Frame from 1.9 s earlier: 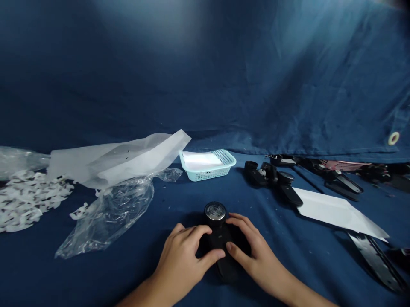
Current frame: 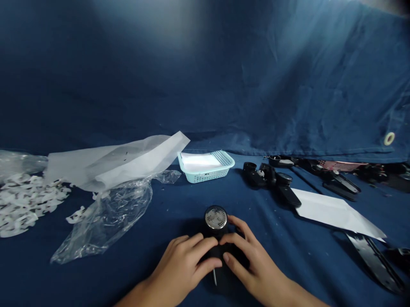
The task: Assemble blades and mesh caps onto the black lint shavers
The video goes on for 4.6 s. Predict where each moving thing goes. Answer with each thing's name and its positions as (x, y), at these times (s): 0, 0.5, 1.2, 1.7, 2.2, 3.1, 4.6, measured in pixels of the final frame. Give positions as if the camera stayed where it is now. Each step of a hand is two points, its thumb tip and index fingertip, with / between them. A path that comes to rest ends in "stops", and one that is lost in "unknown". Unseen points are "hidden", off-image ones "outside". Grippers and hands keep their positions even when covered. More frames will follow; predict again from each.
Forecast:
left hand: (218, 261)/(220, 247) (218, 263)/(216, 243) (218, 260)/(207, 232) (222, 260)/(217, 244) (219, 262)/(218, 249) (216, 257)/(213, 239) (215, 258)/(214, 241)
right hand: (229, 257)/(220, 247) (229, 256)/(221, 244) (226, 257)/(226, 232) (227, 256)/(222, 242) (228, 257)/(219, 247) (226, 252)/(223, 235) (225, 260)/(220, 242)

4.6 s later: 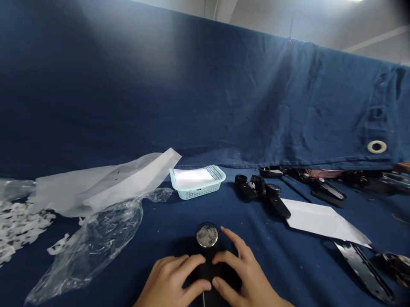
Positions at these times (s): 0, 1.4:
left hand: (208, 282)/(206, 263) (204, 270)/(210, 264)

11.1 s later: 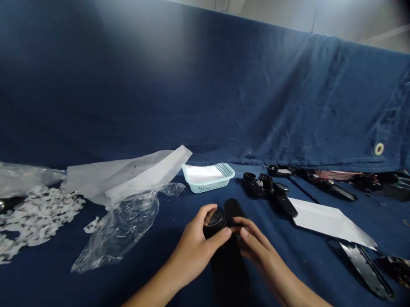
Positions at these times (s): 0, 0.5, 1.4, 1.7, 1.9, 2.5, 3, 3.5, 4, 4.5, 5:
black lint shaver with silver mesh cap: (225, 254) (223, 253) (224, 272) (223, 274) (222, 274) (217, 279) (221, 272) (221, 271) (227, 269) (230, 273) (235, 275)
left hand: (227, 230)/(220, 208) (223, 230)/(214, 203) (213, 255)/(215, 229) (217, 269)/(215, 231) (216, 270)/(214, 232) (221, 259)/(207, 230) (217, 263)/(210, 227) (209, 251)/(209, 228) (218, 250)/(212, 229) (218, 252)/(214, 230) (219, 261)/(219, 234)
right hand: (243, 230)/(235, 222) (242, 232)/(228, 228) (229, 256)/(212, 248) (230, 262)/(214, 246) (228, 268)/(213, 248) outside/(207, 249) (228, 297)/(213, 251) (230, 296)/(213, 251) (231, 250)/(208, 285) (232, 263)/(208, 290) (231, 265)/(214, 275)

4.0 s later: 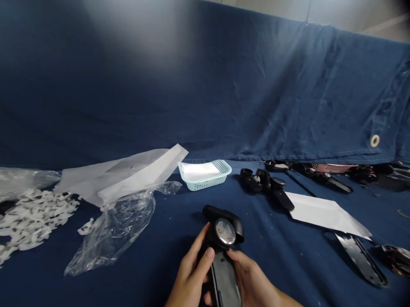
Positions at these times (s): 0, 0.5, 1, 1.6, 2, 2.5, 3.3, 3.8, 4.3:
black lint shaver with silver mesh cap: (223, 265) (225, 269) (230, 271) (221, 271) (221, 272) (224, 268) (202, 273) (167, 273) (151, 264)
left hand: (213, 247)/(208, 226) (213, 249)/(210, 227) (214, 258)/(215, 231) (208, 245)/(206, 228) (204, 242)/(208, 229) (206, 240)/(211, 225) (204, 261)/(201, 239) (173, 254)/(172, 238) (147, 249)/(142, 226)
right hand: (226, 246)/(203, 281) (227, 259)/(204, 287) (226, 261)/(210, 271) (223, 269)/(209, 253) (227, 255)/(205, 263) (228, 263)/(205, 258) (227, 255)/(210, 242) (234, 226)/(230, 217) (239, 217)/(236, 203)

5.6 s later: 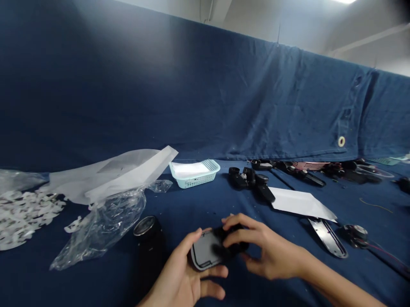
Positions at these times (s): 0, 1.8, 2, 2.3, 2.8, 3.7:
black lint shaver with silver mesh cap: (150, 255) (150, 255) (150, 255) (155, 252) (205, 251) (201, 272)
black lint shaver body without cap: (218, 246) (237, 243) (232, 235) (232, 230) (227, 230) (227, 230)
right hand: (250, 258)/(223, 246) (234, 223)/(228, 208) (229, 223)/(231, 197) (233, 218)/(232, 200) (224, 239)/(222, 215) (213, 249)/(186, 254)

